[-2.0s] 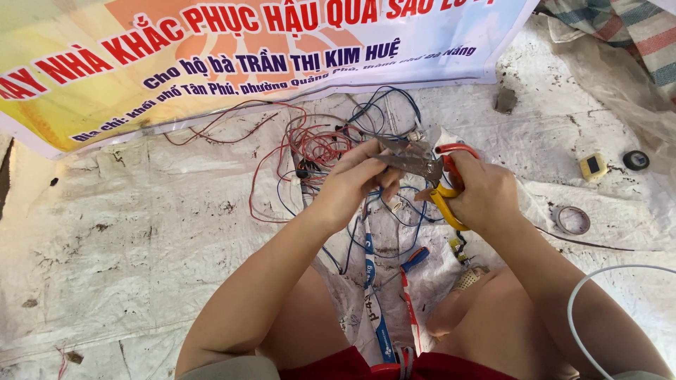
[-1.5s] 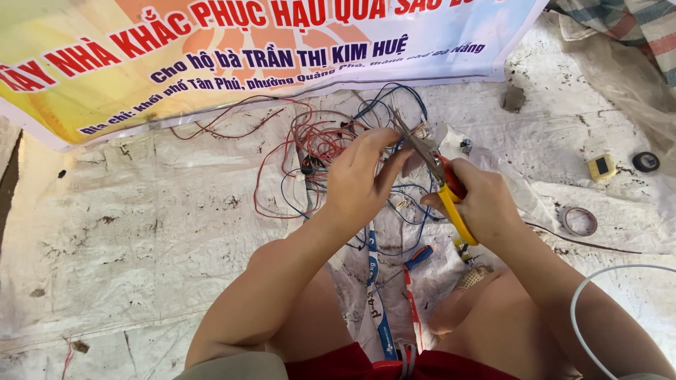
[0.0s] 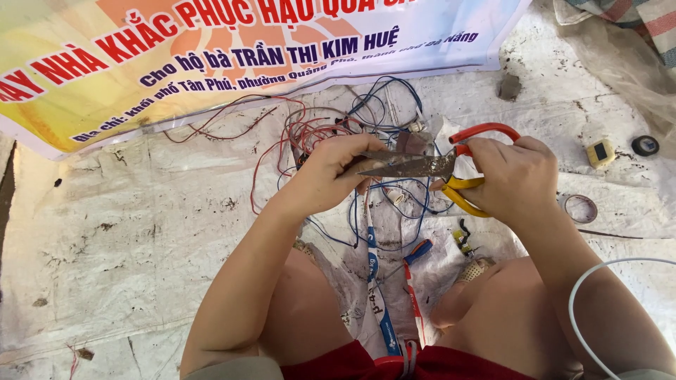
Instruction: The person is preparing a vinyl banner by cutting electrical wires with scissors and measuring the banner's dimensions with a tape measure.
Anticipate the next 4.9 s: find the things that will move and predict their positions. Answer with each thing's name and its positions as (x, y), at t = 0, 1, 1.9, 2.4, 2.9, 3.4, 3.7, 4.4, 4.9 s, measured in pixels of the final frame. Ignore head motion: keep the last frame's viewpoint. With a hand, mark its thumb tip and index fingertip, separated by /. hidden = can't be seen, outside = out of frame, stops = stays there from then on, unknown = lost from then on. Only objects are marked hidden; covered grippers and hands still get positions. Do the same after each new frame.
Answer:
scissors with red and yellow handles: (446, 167) (436, 202) (436, 184) (437, 181) (431, 174) (428, 158) (432, 157) (450, 149) (492, 146)
blue electrical wire: (382, 184) (376, 242) (380, 174) (383, 162) (382, 151) (383, 142) (382, 141) (361, 134) (357, 184)
left hand: (366, 166)/(386, 165) (387, 231)/(386, 243) (422, 179)/(382, 173) (415, 169)/(380, 175) (414, 160)/(371, 172) (417, 142)/(371, 161) (421, 146)/(375, 161) (399, 142)/(362, 143) (338, 154)/(328, 159)
right hand: (429, 179)/(470, 152) (434, 185)/(448, 173) (427, 208)/(432, 183) (425, 202)/(429, 185) (423, 194)/(426, 182) (419, 178)/(421, 176) (423, 174)/(425, 175) (450, 155)/(445, 178) (492, 147)/(509, 164)

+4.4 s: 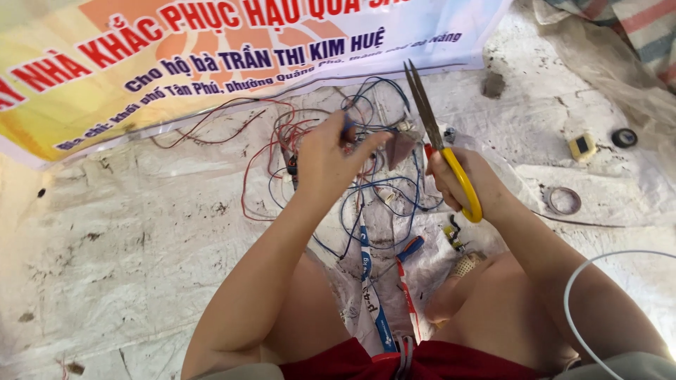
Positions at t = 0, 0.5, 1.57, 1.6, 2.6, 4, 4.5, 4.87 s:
scissors with red and yellow handles: (438, 146) (486, 140) (441, 220) (441, 220) (447, 226) stops
blue electrical wire: (350, 132) (334, 187) (335, 163) (335, 164) (371, 182) (365, 194) stops
left hand: (387, 139)/(351, 141) (329, 154)/(319, 160) (351, 137)/(346, 130) (350, 138)/(345, 132) (374, 146)/(368, 143) (381, 140)/(374, 142) (360, 182)/(349, 181) (382, 222)/(373, 222)
right hand: (437, 151)/(434, 173) (478, 142)/(495, 158) (439, 230)/(453, 225) (440, 232)/(454, 227) (463, 157)/(471, 149) (620, 222)/(635, 217) (507, 215)/(510, 207) (469, 239)/(463, 228)

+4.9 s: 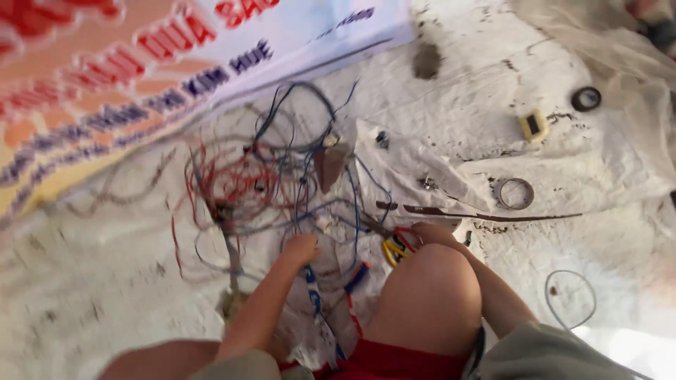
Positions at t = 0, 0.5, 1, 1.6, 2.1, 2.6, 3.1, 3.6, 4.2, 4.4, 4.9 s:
black and orange tape measure: (221, 211) (221, 211) (221, 211) (221, 211) (221, 211) (221, 211) (199, 191) (16, 216) hidden hidden hidden
left hand: (321, 252)/(313, 251) (268, 269)/(262, 264) (163, 297)/(157, 288) (100, 293)/(92, 281) outside (182, 263)/(184, 256) (204, 204)/(204, 197) outside unknown
right hand: (415, 248)/(411, 233) (428, 225)/(427, 210) (450, 248)/(452, 223) (439, 266)/(438, 233) unknown

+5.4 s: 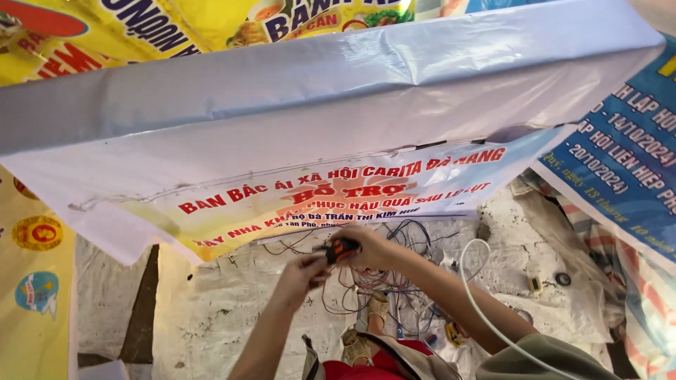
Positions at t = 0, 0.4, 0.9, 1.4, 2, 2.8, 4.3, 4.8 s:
black and orange tape measure: (342, 249) (363, 169) (345, 142) (316, 156) (163, 136) (110, 115) (152, 102) (221, 99)
left hand: (325, 262)/(331, 262) (347, 180)/(344, 183) (328, 157)/(326, 161) (322, 179)/(308, 173) (147, 140)/(154, 156) outside/(3, 161) (5, 150)/(7, 161) (8, 158)/(0, 163)
right hand: (342, 266)/(331, 244) (357, 191)/(351, 160) (339, 143)/(333, 130) (309, 141)/(305, 150) (187, 157)/(179, 138) (128, 126)/(124, 109) (163, 110)/(163, 93) (240, 113)/(235, 93)

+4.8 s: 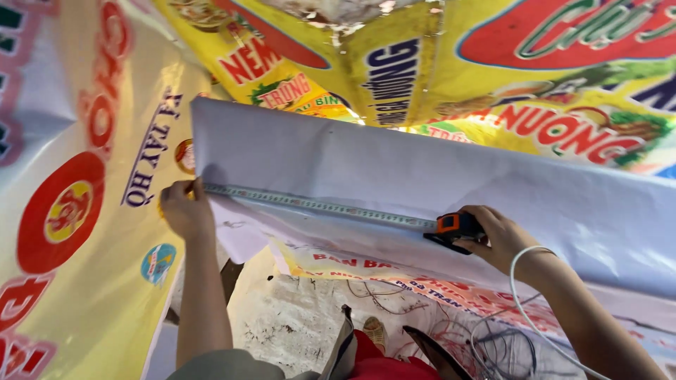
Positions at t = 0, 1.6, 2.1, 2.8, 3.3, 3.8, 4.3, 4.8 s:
black and orange tape measure: (458, 228) (631, 276) outside outside outside outside outside outside
right hand: (462, 240)/(462, 208) (635, 299)/(650, 266) outside outside (671, 271)/outside outside outside outside

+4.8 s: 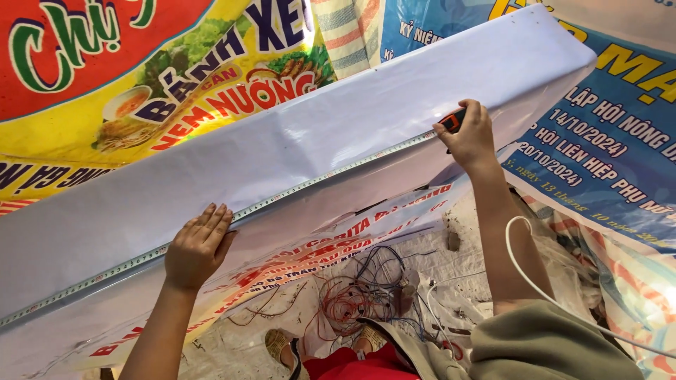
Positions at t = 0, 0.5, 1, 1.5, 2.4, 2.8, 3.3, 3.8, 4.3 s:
black and orange tape measure: (454, 120) (448, 118) (445, 114) (453, 117) (629, 36) (618, 37) stops
left hand: (235, 232)/(233, 215) (362, 177)/(361, 155) (403, 156)/(415, 135) (401, 159)/(413, 142) (401, 161)/(417, 140) (399, 161)/(413, 140) (383, 169)/(396, 149) stops
right hand: (432, 128)/(462, 104) (430, 127)/(455, 106) (431, 126)/(450, 105) (442, 124)/(456, 101) (591, 53)/(627, 36) (578, 56)/(625, 29) (614, 37)/(612, 33) (594, 43)/(621, 26) (610, 33)/(615, 31)

